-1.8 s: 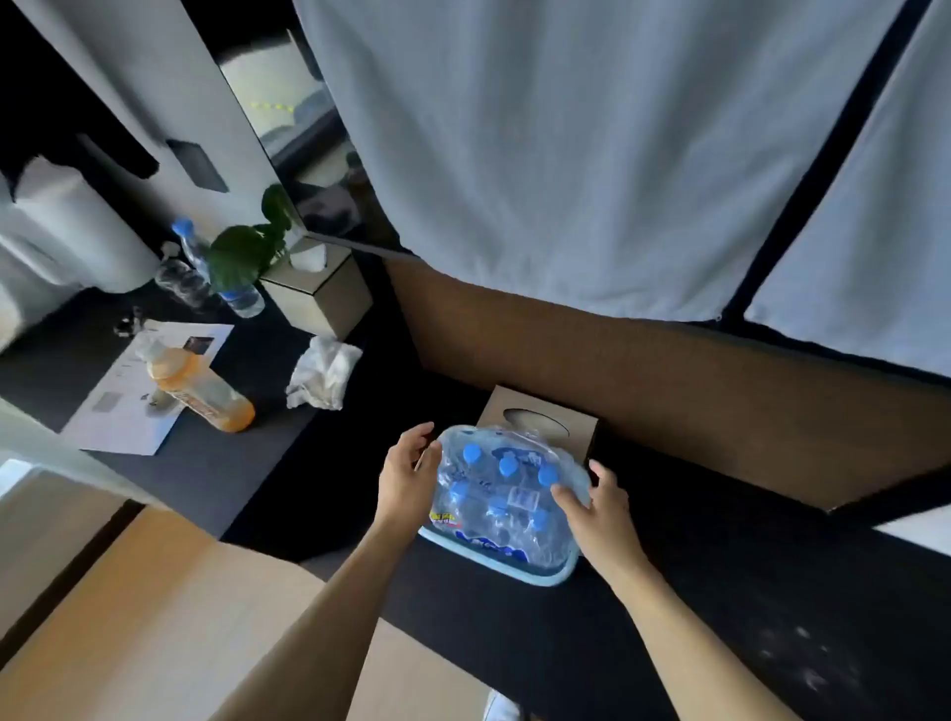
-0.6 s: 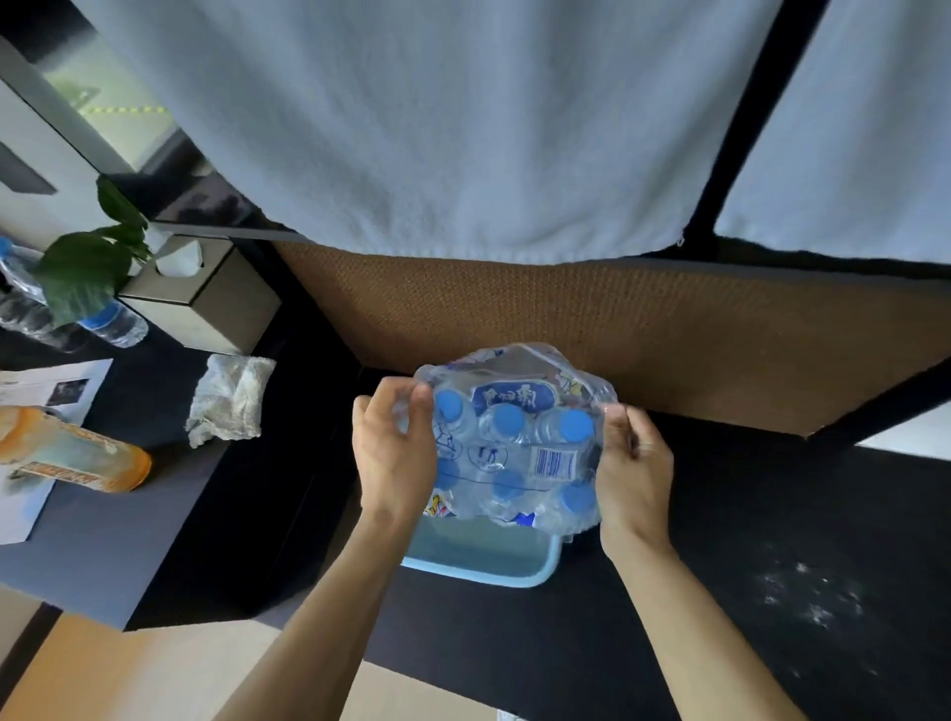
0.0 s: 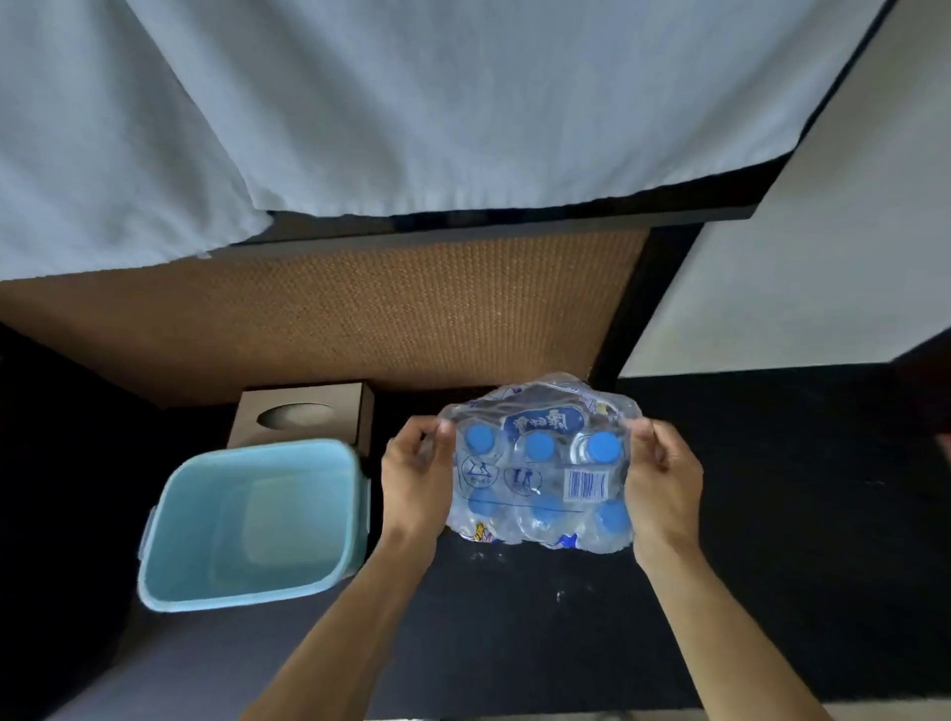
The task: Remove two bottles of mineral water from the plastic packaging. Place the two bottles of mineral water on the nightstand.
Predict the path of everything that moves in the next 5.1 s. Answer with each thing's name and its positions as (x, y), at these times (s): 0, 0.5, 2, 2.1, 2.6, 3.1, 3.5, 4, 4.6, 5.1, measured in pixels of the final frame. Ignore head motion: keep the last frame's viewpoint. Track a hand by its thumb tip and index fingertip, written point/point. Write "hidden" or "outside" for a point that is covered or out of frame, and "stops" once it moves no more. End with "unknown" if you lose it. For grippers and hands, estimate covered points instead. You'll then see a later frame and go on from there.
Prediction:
plastic-wrapped pack of water bottles: (541, 465) (572, 486) (561, 496) (561, 496) (561, 496) hidden hidden hidden hidden hidden
water bottle with blue cap: (480, 450) (480, 450) (519, 458) (519, 449) hidden hidden hidden hidden hidden hidden
water bottle with blue cap: (538, 456) (538, 456) (563, 459) (567, 453) hidden hidden hidden hidden hidden hidden
left hand: (446, 424)/(456, 440) (498, 446)/(508, 457) (531, 463)/(524, 440) (533, 453)/(527, 427) unknown
right hand: (637, 430)/(617, 424) (657, 457)/(639, 452) (559, 461)/(564, 439) (564, 455)/(573, 430) unknown

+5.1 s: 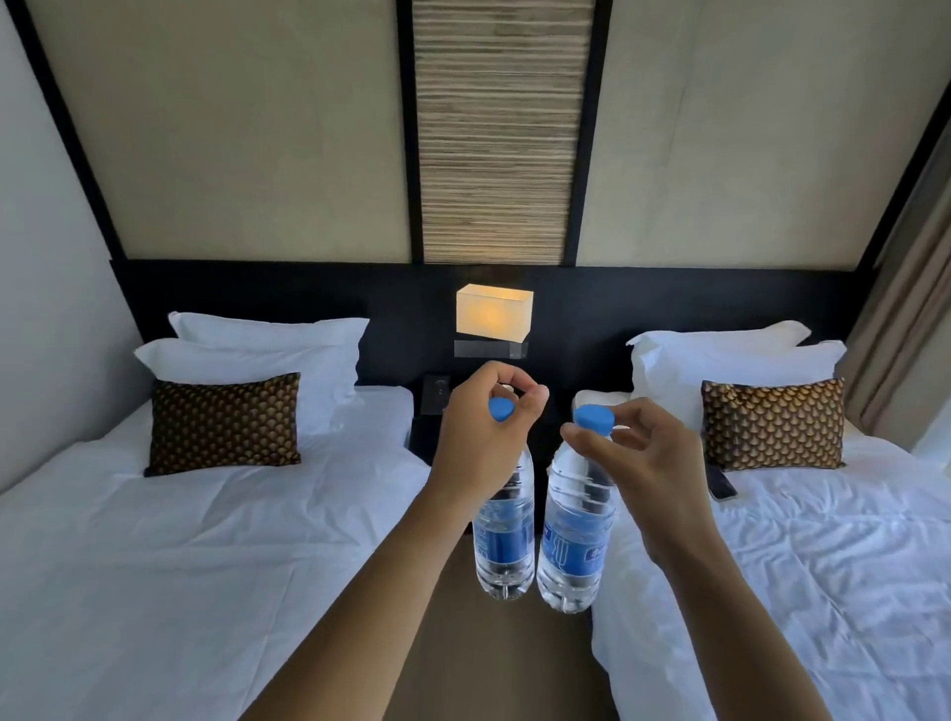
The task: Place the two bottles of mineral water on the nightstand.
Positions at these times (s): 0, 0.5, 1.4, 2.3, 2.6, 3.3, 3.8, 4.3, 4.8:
water bottle with blue cap: (504, 510) (526, 311) (545, 334) (528, 386) stops
water bottle with blue cap: (580, 511) (559, 295) (557, 333) (540, 384) stops
left hand: (539, 385)/(532, 388) (543, 268)/(540, 272) (560, 319)/(557, 321) (537, 364)/(533, 364) (540, 364)/(534, 364) (531, 370)/(531, 365) stops
right hand: (565, 423)/(586, 422) (558, 282)/(567, 284) (556, 326)/(560, 324) (539, 368)/(543, 365) (543, 369)/(544, 365) stops

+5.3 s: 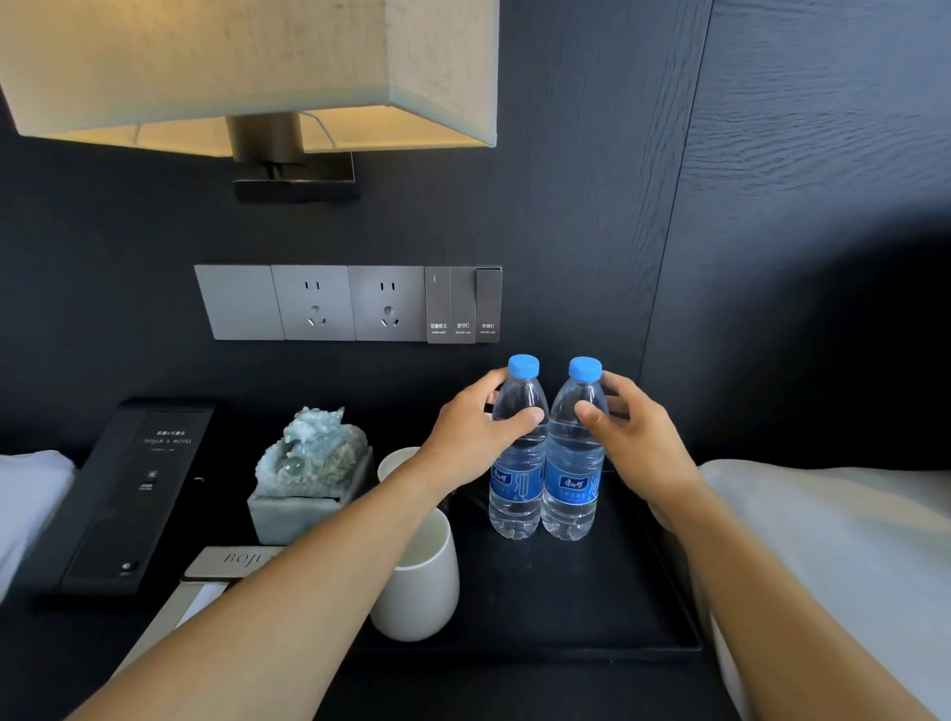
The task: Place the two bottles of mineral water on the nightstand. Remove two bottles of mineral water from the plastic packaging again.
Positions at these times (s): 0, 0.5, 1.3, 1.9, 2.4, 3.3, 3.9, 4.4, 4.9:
water bottle with blue cap: (519, 452) (519, 453) (519, 418) stops
water bottle with blue cap: (575, 452) (576, 452) (588, 414) stops

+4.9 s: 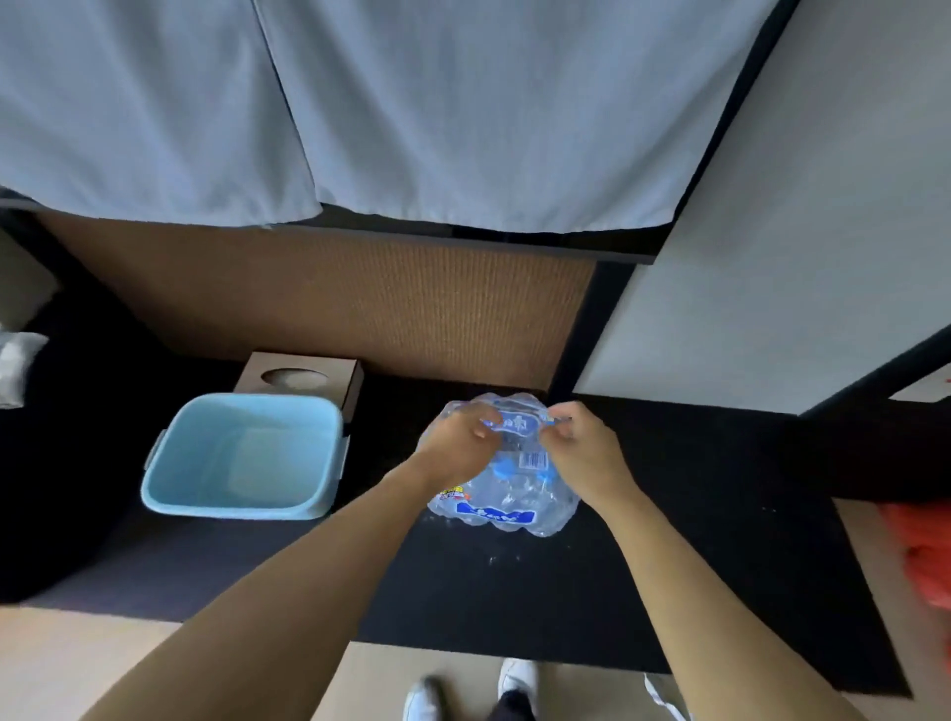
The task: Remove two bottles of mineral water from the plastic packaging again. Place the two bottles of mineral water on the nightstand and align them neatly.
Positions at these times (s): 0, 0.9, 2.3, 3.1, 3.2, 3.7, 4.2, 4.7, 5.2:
left hand: (490, 437)/(506, 429) (496, 485)/(522, 466) unknown
right hand: (544, 429)/(546, 417) (522, 443)/(543, 421) unknown

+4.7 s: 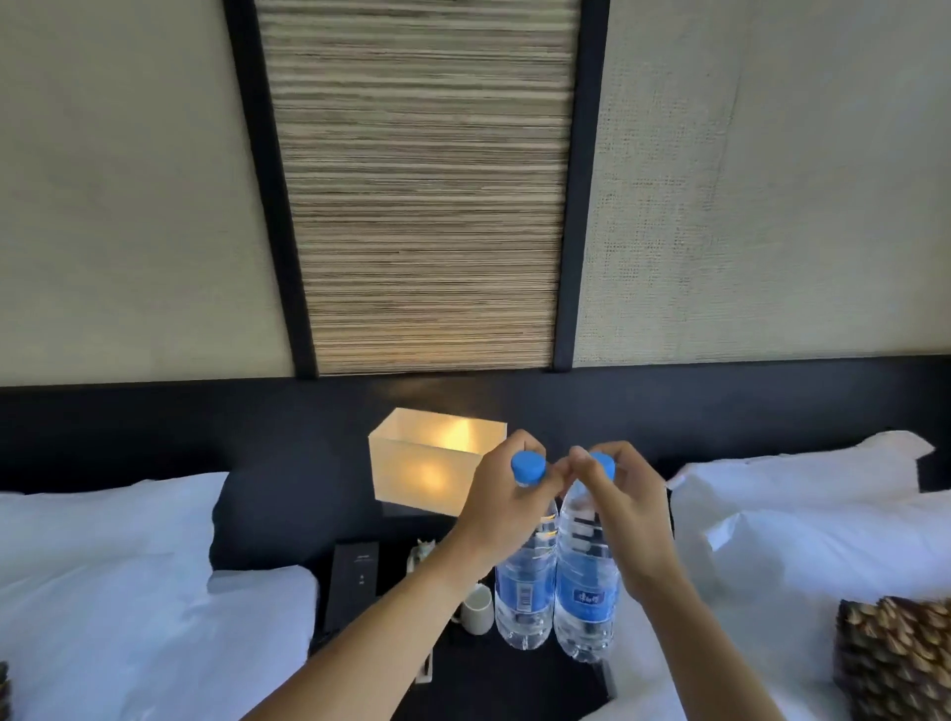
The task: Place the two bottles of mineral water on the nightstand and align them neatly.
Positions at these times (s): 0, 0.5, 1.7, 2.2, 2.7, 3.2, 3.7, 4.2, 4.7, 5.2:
water bottle with blue cap: (526, 557) (524, 565) (512, 580) stops
water bottle with blue cap: (588, 562) (549, 560) (533, 579) stops
left hand: (575, 453)/(538, 475) (546, 517)/(528, 528) (515, 549)/(514, 538) (519, 549)/(509, 542) stops
right hand: (574, 451)/(580, 469) (545, 513)/(545, 520) (529, 550)/(535, 545) (528, 549)/(535, 541) (528, 548)/(534, 539) (528, 548)/(534, 538) (529, 549)/(534, 539) (533, 548)/(533, 538) (530, 552)/(532, 541) (535, 550)/(531, 547)

